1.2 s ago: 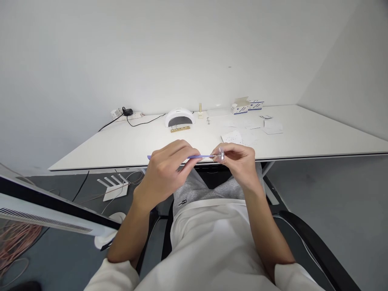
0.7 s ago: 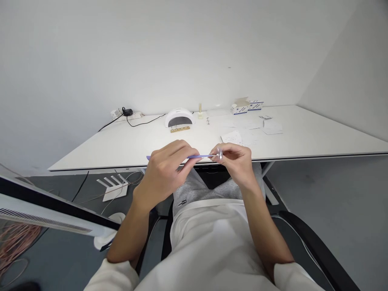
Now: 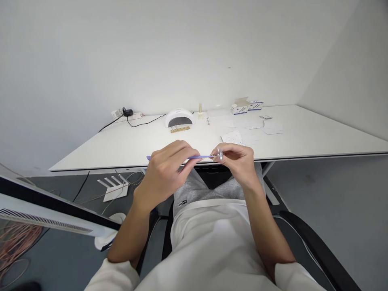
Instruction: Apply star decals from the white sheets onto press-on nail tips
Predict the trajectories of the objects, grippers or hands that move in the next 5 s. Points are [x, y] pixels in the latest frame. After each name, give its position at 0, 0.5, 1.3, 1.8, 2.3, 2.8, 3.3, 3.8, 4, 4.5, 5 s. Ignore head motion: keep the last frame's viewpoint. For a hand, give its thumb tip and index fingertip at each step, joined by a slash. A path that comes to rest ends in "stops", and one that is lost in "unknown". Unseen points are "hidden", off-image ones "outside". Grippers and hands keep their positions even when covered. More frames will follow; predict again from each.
purple tweezers: [183, 158] [182, 158] [183, 158] [185, 154] [139, 145] [157, 149] [161, 149] [161, 150] [152, 148] [142, 135] [147, 157]
press-on nail tip on small stand: [220, 154] [219, 153] [220, 155] [222, 153] [210, 156] [204, 165] [204, 169] [204, 167] [206, 166] [218, 159] [211, 162]
left hand: [197, 159]/[201, 158] [197, 158]/[200, 158] [197, 159]/[201, 159] [193, 155]/[198, 153] [175, 144]/[150, 141] [175, 139]/[153, 142] [179, 140]/[158, 144] [182, 140]/[161, 146] [176, 137]/[156, 144] [168, 133]/[149, 123] [186, 152]/[168, 152]
right hand: [213, 157]/[215, 155] [213, 155]/[215, 153] [213, 157]/[215, 155] [215, 154]/[218, 153] [208, 159]/[209, 157] [202, 168]/[201, 166] [201, 171]/[199, 169] [202, 169]/[200, 168] [203, 169]/[203, 167] [211, 166]/[212, 164] [205, 167]/[207, 166]

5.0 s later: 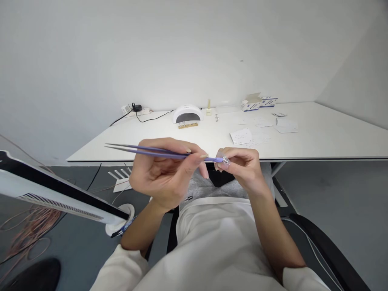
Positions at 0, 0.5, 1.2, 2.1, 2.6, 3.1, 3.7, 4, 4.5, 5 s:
purple tweezers: [165, 154] [168, 157] [170, 158] [167, 157] [161, 153] [158, 152] [154, 149] [151, 149] [139, 144] [138, 144]
press-on nail tip on small stand: hidden hidden hidden hidden hidden [226, 149] [217, 147] [218, 146] [220, 146] [221, 147]
left hand: [205, 150]/[187, 149] [209, 154]/[190, 154] [211, 156]/[194, 155] [211, 155]/[192, 151] [200, 147]/[182, 148] [201, 146]/[184, 146] [204, 145]/[182, 144] [205, 143]/[181, 143] [193, 131]/[181, 146] [188, 131]/[179, 140]
right hand: [218, 165]/[220, 165] [218, 164]/[220, 163] [219, 160]/[220, 160] [225, 155]/[227, 156] [235, 151]/[232, 153] [219, 150]/[218, 147] [213, 150]/[214, 149] [212, 146]/[212, 144] [212, 146]/[214, 147] [217, 151]/[217, 147]

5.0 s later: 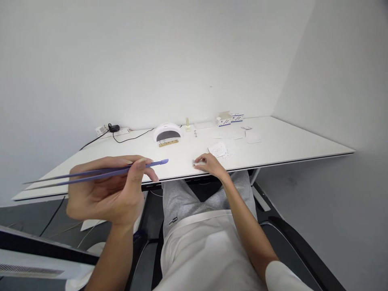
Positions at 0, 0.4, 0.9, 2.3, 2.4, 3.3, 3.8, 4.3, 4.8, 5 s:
purple tweezers: [99, 174] [96, 173] [97, 173] [156, 157] [161, 156] [141, 159] [157, 159] [169, 156] [192, 178] [192, 180]
white star decal sheet: hidden hidden hidden [237, 148] [228, 148] [167, 158] [179, 163] [206, 171] [201, 170] [199, 171]
left hand: [152, 155]/[143, 165] [145, 153]/[142, 164] [141, 157]/[131, 161] [165, 159]/[169, 159] [170, 156]/[174, 158] [163, 151]/[159, 150] [176, 156]/[175, 155] [176, 157]/[177, 156] [199, 177]/[196, 184] [198, 177]/[196, 186]
right hand: [196, 166]/[196, 163] [227, 146]/[222, 141] [228, 144]/[231, 142] [238, 143]/[238, 142] [231, 144]/[230, 142] [232, 145]/[228, 146] [224, 139]/[221, 136] [209, 158]/[204, 153] [209, 162]/[201, 164] [209, 161]/[207, 175]

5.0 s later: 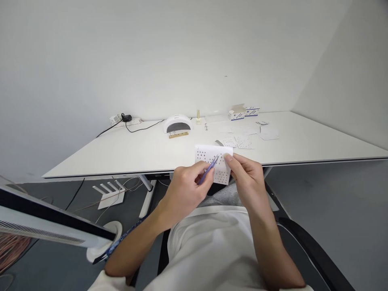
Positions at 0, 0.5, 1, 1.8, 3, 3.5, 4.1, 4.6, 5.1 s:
purple tweezers: [206, 173] [206, 172] [206, 173] [205, 173] [203, 161] [203, 161] [203, 160] [203, 161] [191, 155]
white star decal sheet: [214, 165] [212, 166] [211, 166] [210, 167] [220, 168] [219, 169] [219, 169] [219, 168] [253, 145]
left hand: [213, 171]/[209, 180] [212, 173]/[211, 178] [212, 173]/[210, 181] [213, 171]/[207, 184] [204, 165]/[210, 156] [204, 165]/[210, 158] [204, 165]/[209, 159] [203, 165]/[208, 160] [193, 158]/[201, 152]
right hand: [226, 155]/[223, 170] [226, 156]/[225, 171] [226, 156]/[225, 172] [225, 157]/[229, 175] [227, 153]/[228, 168] [229, 154]/[229, 169] [228, 154]/[228, 169] [228, 154]/[228, 168] [261, 136]/[259, 144]

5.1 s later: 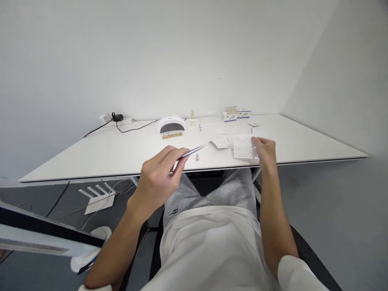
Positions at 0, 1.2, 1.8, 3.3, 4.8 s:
purple tweezers: [183, 156] [168, 152] [172, 156] [189, 166] [187, 167]
white star decal sheet: [244, 146] [234, 145] stops
left hand: [185, 160]/[193, 153] [174, 154]/[179, 150] [178, 155]/[181, 154] [195, 165]/[195, 168] [192, 168]/[192, 169]
right hand: [252, 138]/[251, 146] [195, 158]/[197, 158] [206, 158]/[207, 158] [209, 159]/[211, 158] [208, 159]/[207, 160]

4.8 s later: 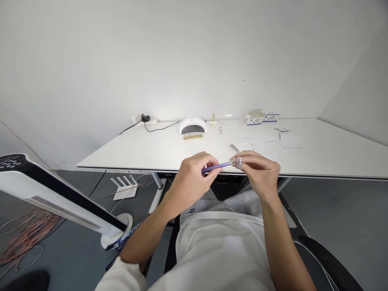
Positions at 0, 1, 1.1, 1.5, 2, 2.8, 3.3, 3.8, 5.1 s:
purple tweezers: [213, 167] [197, 145] [195, 145] [186, 155] [188, 179] [197, 189] [196, 189] [195, 188] [189, 186]
press-on nail tip on small stand: [239, 163] [229, 165] stops
left hand: [218, 168]/[219, 170] [200, 148]/[200, 141] [198, 148]/[200, 140] [196, 157]/[198, 151] [207, 167]/[212, 157] [214, 178]/[221, 165] [215, 179]/[221, 165] [214, 175]/[220, 164] [211, 172]/[213, 164]
right hand: [234, 161]/[234, 162] [225, 168]/[227, 167] [223, 169]/[224, 167] [225, 169]/[226, 167] [227, 167]/[226, 166] stops

